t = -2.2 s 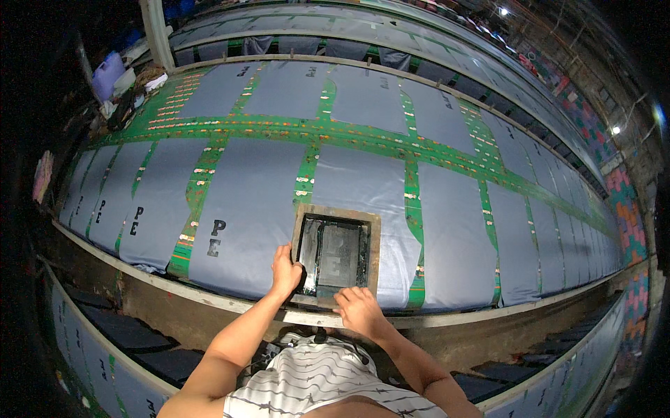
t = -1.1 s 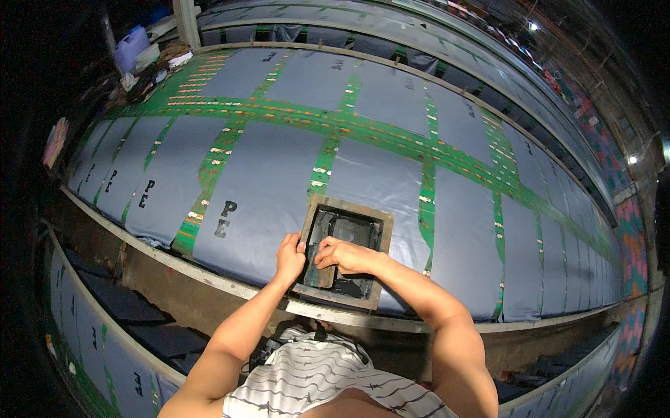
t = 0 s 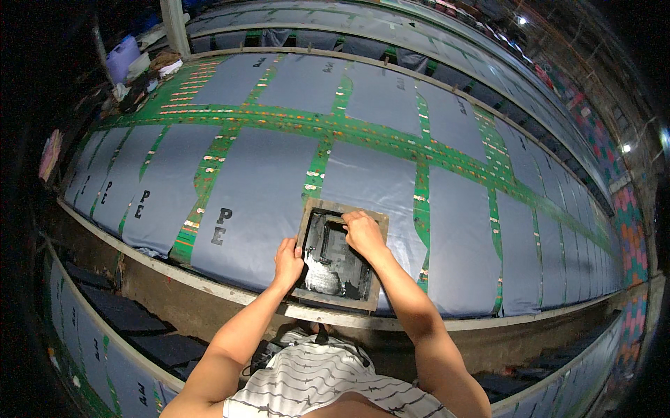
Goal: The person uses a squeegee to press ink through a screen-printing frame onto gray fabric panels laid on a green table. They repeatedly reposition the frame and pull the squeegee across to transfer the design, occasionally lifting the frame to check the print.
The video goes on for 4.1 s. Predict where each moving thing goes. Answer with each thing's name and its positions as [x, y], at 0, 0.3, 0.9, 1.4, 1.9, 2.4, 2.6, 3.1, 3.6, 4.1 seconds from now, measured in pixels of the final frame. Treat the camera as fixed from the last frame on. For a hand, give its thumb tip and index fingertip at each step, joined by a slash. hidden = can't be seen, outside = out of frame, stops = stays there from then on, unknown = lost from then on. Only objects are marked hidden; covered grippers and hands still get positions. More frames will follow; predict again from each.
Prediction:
wooden screen-printing frame: [340, 254] [341, 255] [339, 255] [340, 254] [339, 253] [339, 254] [339, 254] [408, 251] [449, 269] [446, 269]
wooden squeegee: [343, 222] [334, 259] [346, 248] [348, 245] [340, 275] [337, 296] stops
left hand: [298, 248]/[296, 236] [298, 247]/[297, 236] [298, 249]/[298, 237] [298, 248]/[298, 237] [298, 248]/[296, 237] [302, 255]/[296, 235] [300, 258]/[296, 236] [366, 260]/[364, 236] [416, 278]/[414, 256] [414, 277]/[411, 256]
right hand: [350, 230]/[347, 222] [349, 255]/[344, 251] [352, 257]/[351, 250] [358, 256]/[356, 250] [343, 287]/[342, 275] [359, 290]/[373, 279] [374, 281]/[379, 282] [438, 281]/[442, 278] [473, 290]/[473, 289] [469, 292]/[469, 291]

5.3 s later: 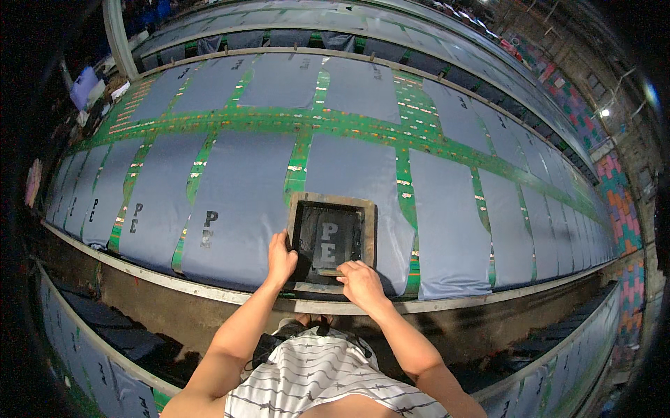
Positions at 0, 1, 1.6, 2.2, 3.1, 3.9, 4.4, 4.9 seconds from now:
wooden screen-printing frame: [331, 245] [330, 247] [330, 245] [330, 244] [437, 250] stops
wooden squeegee: [335, 273] [334, 215] [331, 281] [441, 286] stops
left hand: [290, 252]/[285, 231] [290, 256]/[285, 236] [290, 252]/[285, 232] [289, 252]/[284, 231] [404, 260]/[397, 239] stops
right hand: [343, 281]/[342, 275] [342, 220]/[340, 213] [337, 296]/[332, 281] [366, 269]/[373, 268] [463, 273]/[464, 268] [463, 273]/[465, 267] [463, 273]/[463, 268] [468, 272]/[468, 265]

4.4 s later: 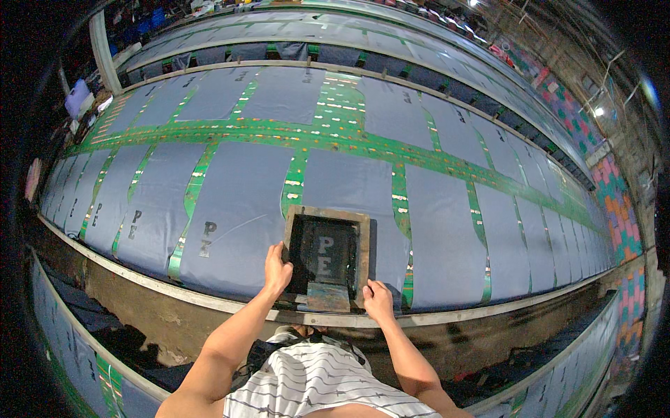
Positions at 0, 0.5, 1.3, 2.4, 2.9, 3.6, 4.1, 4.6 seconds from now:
wooden screen-printing frame: [327, 257] [326, 258] [326, 256] [327, 257] [326, 258] [366, 245] [408, 254] [349, 222]
wooden squeegee: [328, 298] [328, 298] [328, 295] [327, 229] [323, 294] [439, 246] stops
left hand: [286, 264]/[281, 242] [285, 264]/[282, 242] [285, 263]/[282, 242] [287, 264]/[283, 243] [286, 264]/[282, 242] [324, 255]/[317, 231] [370, 259]/[366, 236] [299, 236]/[292, 220]
right hand: [365, 287]/[369, 280] [365, 285]/[370, 277] [337, 303]/[334, 292] [337, 237]/[337, 232] [326, 310]/[328, 293] [401, 270]/[405, 271] [434, 283]/[434, 282] [395, 238]/[392, 230]

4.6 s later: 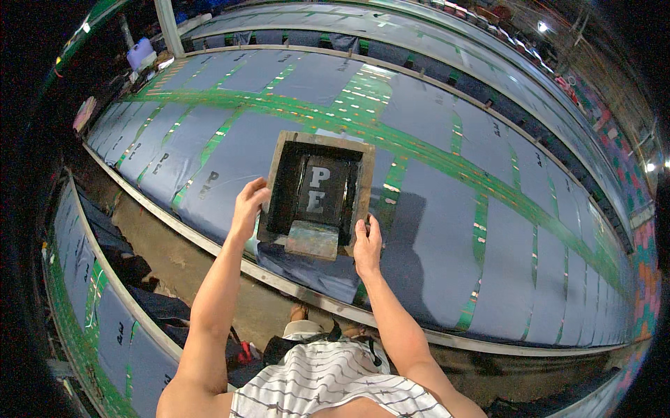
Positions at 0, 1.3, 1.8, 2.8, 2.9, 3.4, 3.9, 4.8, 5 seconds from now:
wooden screen-printing frame: [317, 193] [393, 189] [394, 208] [400, 210] [401, 211] [405, 216] [408, 221] [414, 230] [415, 232]
gray fabric panel: [314, 270] [312, 211] [313, 212] [317, 216] [317, 216] [319, 215] [321, 214] [324, 213] [326, 212]
left hand: [264, 192]/[266, 180] [255, 258]/[250, 261] [250, 263]/[254, 253] [268, 242]/[268, 231] [269, 236]/[271, 225] [273, 219]/[285, 201] [281, 199]/[291, 184] [283, 180]/[289, 174] [272, 185]/[276, 178]
right hand: [359, 220]/[364, 213] [418, 225]/[425, 225] [418, 243]/[426, 242] [425, 245]/[432, 246] [426, 246]/[433, 247] [428, 254]/[436, 256] [432, 260]/[438, 259] [435, 269]/[444, 271] [436, 271]/[443, 274]

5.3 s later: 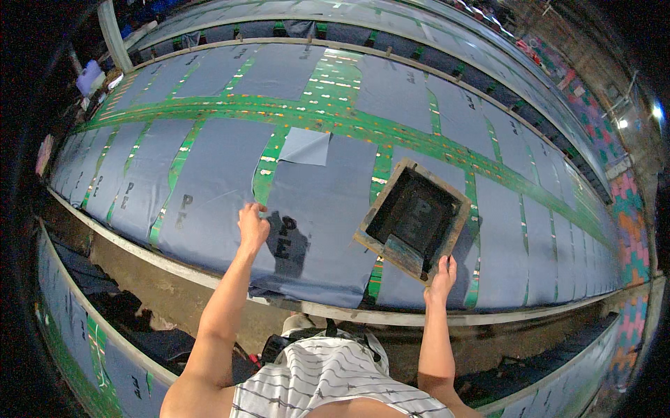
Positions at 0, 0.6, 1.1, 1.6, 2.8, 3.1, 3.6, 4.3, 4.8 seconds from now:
wooden screen-printing frame: [414, 220] [432, 233] [414, 256] [408, 259] stops
wooden squeegee: [402, 255] [402, 255] [402, 255] [402, 255] [402, 255] [379, 290] [398, 259] [419, 233] [404, 266]
left hand: [259, 220]/[263, 211] [364, 296]/[363, 293] [381, 264]/[367, 247] [372, 270]/[365, 248] stops
right hand: [445, 257]/[448, 254] [466, 260]/[467, 255] [445, 277]/[445, 270] [439, 282]/[442, 275] [435, 284]/[440, 275] [414, 312]/[417, 296] [432, 276]/[436, 273] [434, 250]/[437, 253] [432, 280]/[435, 275]

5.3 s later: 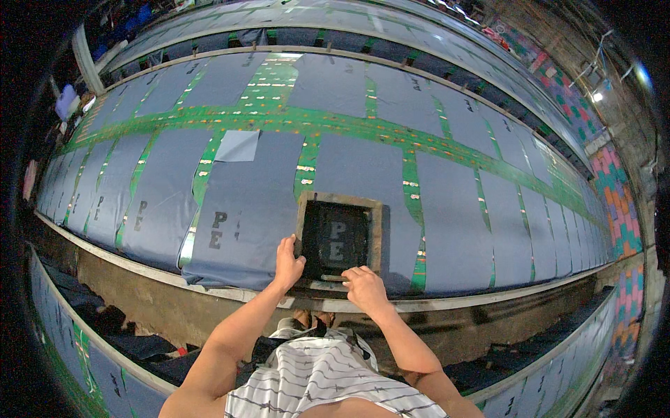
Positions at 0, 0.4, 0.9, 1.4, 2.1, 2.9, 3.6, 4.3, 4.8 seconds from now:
wooden screen-printing frame: [338, 241] [337, 242] [335, 244] [337, 244] [337, 243] [343, 242] [434, 245] [441, 252] [439, 252]
wooden squeegee: [336, 278] [337, 275] [337, 224] [340, 214] [336, 283] [423, 286] stops
left hand: [300, 257]/[293, 235] [299, 258]/[293, 237] [298, 259]/[292, 237] [300, 259]/[291, 237] [299, 258]/[292, 237] [301, 259]/[294, 234] [402, 259]/[396, 239] [412, 267]/[405, 247] [411, 266]/[404, 247]
right hand: [348, 285]/[346, 276] [349, 285]/[343, 273] [350, 231]/[343, 220] [350, 219]/[349, 211] [344, 297]/[341, 281] [380, 271]/[384, 268] [462, 265]/[463, 261] [466, 272]/[467, 269] [464, 273]/[465, 269]

